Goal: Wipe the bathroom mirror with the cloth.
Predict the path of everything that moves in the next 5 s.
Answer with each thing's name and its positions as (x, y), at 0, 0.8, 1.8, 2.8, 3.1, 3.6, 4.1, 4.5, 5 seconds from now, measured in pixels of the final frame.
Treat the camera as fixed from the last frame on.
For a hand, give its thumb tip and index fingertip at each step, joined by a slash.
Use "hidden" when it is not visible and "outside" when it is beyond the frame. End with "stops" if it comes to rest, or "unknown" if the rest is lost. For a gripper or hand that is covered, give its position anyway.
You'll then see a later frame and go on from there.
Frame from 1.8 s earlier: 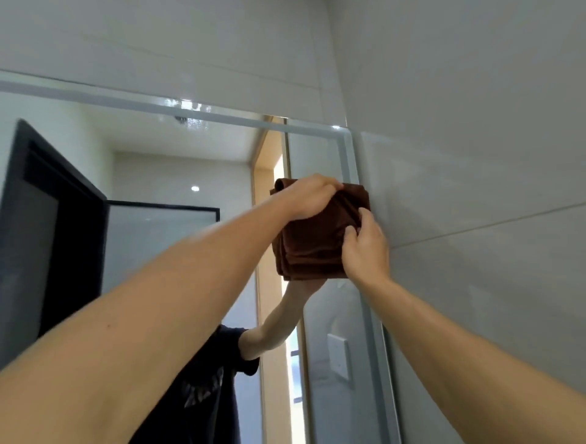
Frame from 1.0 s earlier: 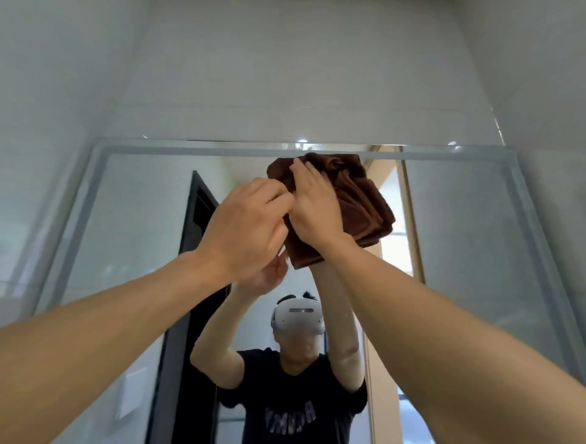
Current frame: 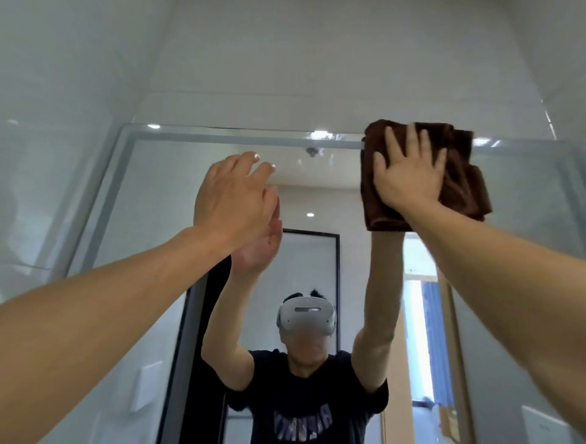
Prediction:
brown cloth: (422, 176) (513, 184) (318, 226) (558, 304) outside (368, 370) (564, 393) outside outside
left hand: (266, 186)/(267, 170) (379, 189)/(370, 166) (224, 208)/(228, 173) (426, 263)/(423, 226) (427, 276)/(425, 235) (354, 289)/(350, 253) (405, 276)/(400, 240) (357, 354)/(355, 308) (182, 441)/(179, 385)
right hand: (381, 154)/(395, 129) (474, 167)/(481, 139) (272, 216)/(282, 181) (514, 281)/(519, 243) (540, 288)/(549, 253) (313, 353)/(329, 305) (506, 370)/(512, 320) (569, 402)/(583, 354) outside/(286, 388)

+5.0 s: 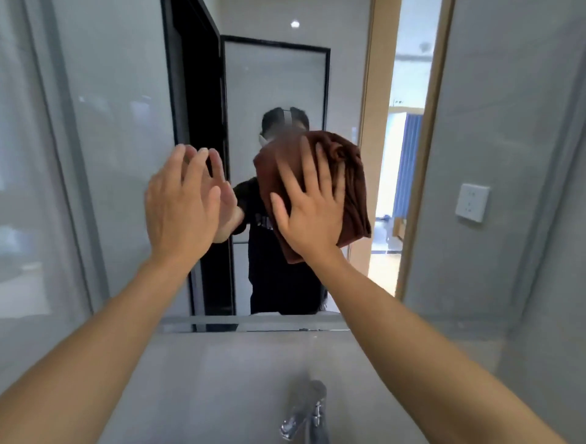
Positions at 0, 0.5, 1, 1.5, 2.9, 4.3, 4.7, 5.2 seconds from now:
brown cloth: (313, 194) (456, 222) (509, 258) (406, 298) (504, 303) (165, 285) (145, 281) (121, 90)
left hand: (210, 188)/(197, 151) (300, 206)/(295, 169) (393, 224)/(397, 187) (259, 261)/(261, 225) (366, 264)/(378, 238) (74, 334)/(49, 333) (59, 345)/(43, 363) (47, 153)/(37, 149)
right hand: (280, 191)/(287, 152) (425, 217)/(439, 182) (483, 245)/(513, 221) (382, 284)/(409, 265) (486, 294)/(508, 274) (138, 326)/(115, 301) (123, 315)/(94, 300) (78, 122)/(53, 85)

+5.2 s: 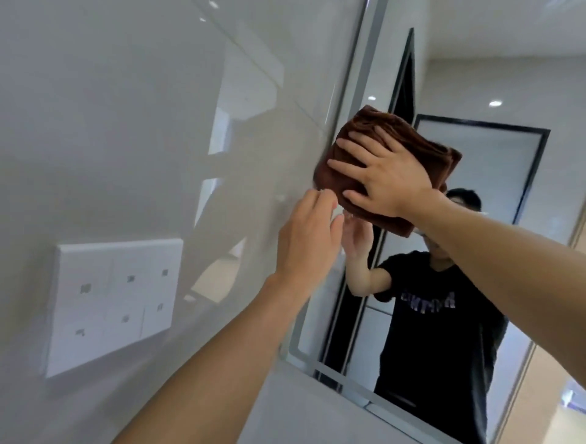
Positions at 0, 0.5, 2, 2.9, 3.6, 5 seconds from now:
brown cloth: (386, 170) (362, 250) (477, 10) outside outside outside
left hand: (338, 214)/(333, 210) (321, 247)/(318, 244) (406, 105)/(400, 77) outside outside outside
right hand: (347, 190)/(338, 161) (324, 268)/(309, 239) (417, 22)/outside outside outside outside

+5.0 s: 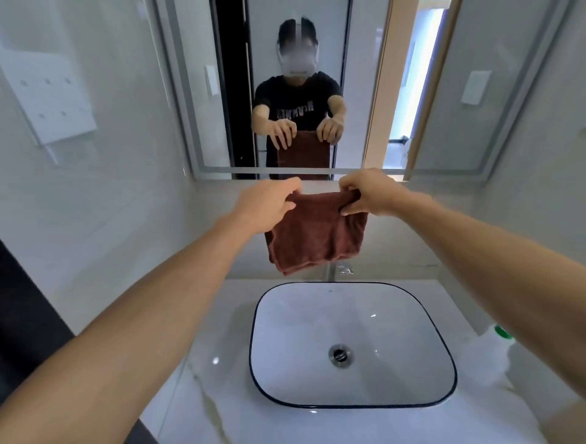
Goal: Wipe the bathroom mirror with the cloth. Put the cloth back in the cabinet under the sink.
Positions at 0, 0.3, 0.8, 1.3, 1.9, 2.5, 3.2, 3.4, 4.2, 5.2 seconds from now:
brown cloth: (316, 230) (312, 243) (271, 365) (275, 384) (286, 391) (286, 391) (286, 391) hidden hidden hidden
white spray bottle with green trigger: (487, 359) (487, 359) (487, 359) (487, 359) (487, 359) (487, 359) (487, 359) (487, 359) (488, 244) (303, 90)
left hand: (293, 205)/(296, 197) (287, 222)/(289, 216) (246, 329)/(250, 323) (261, 335)/(265, 332) (301, 286)/(305, 269) (444, 237)/(439, 213) (477, 302)/(455, 286) (475, 304)/(456, 309) (439, 236)/(445, 243) (284, 130)/(288, 141)
right hand: (343, 215)/(354, 202) (336, 229)/(341, 226) (304, 348)/(317, 347) (306, 356)/(308, 354) (324, 308)/(327, 295) (510, 286)/(515, 269) (493, 349)/(515, 346) (481, 344)/(505, 344) (486, 237)/(496, 234) (295, 56)/(301, 54)

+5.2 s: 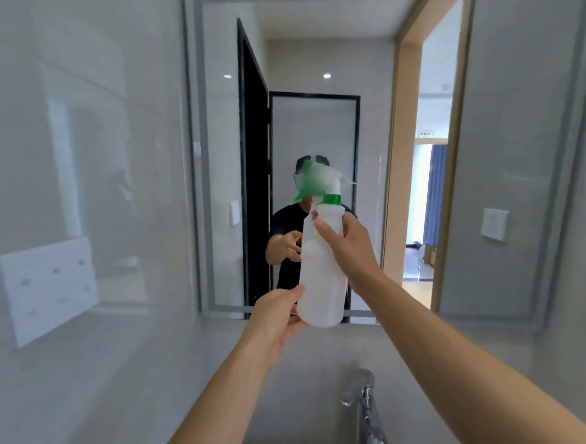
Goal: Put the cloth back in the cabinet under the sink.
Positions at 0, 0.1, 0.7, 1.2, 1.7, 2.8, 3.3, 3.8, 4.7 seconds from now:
white spray bottle with green trigger: (324, 252) (329, 242) (369, 233) (375, 227) (378, 239) (384, 244) (390, 246) (398, 243) (386, 235)
left hand: (304, 288)/(307, 297) (309, 279)/(312, 289) (328, 94)/(329, 133) (338, 114)/(339, 133) (340, 136)/(343, 148) (352, 132)/(349, 154) (360, 136)/(355, 158) (371, 139)/(369, 155) (394, 270)/(371, 239)
right hand: (316, 220)/(321, 216) (321, 207)/(323, 205) (357, 190)/(352, 193) (366, 185)/(359, 186) (368, 199)/(359, 194) (374, 207)/(366, 207) (380, 208)/(374, 207) (389, 208)/(381, 205) (379, 200)/(380, 197)

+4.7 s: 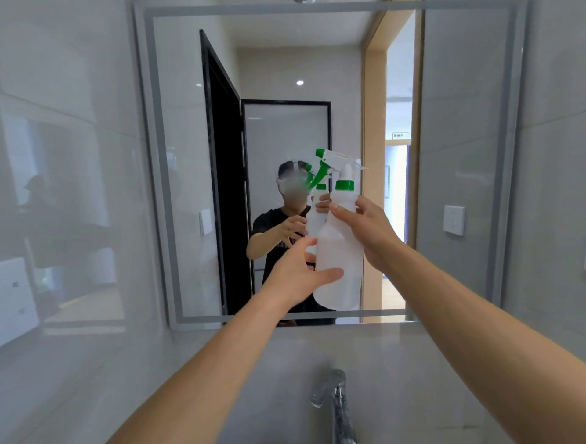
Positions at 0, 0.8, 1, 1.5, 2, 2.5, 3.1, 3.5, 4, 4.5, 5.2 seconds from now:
white spray bottle with green trigger: (339, 238) (303, 250) (297, 254) (301, 271) (241, 435) outside hidden hidden outside outside outside
left hand: (343, 271)/(325, 242) (311, 280)/(284, 251) (305, 283)/(280, 254) (320, 312)/(284, 279) outside unknown
right hand: (329, 204)/(332, 201) (326, 241)/(309, 249) (318, 245)/(299, 251) (324, 260)/(296, 276) (275, 395)/(233, 441) outside unknown

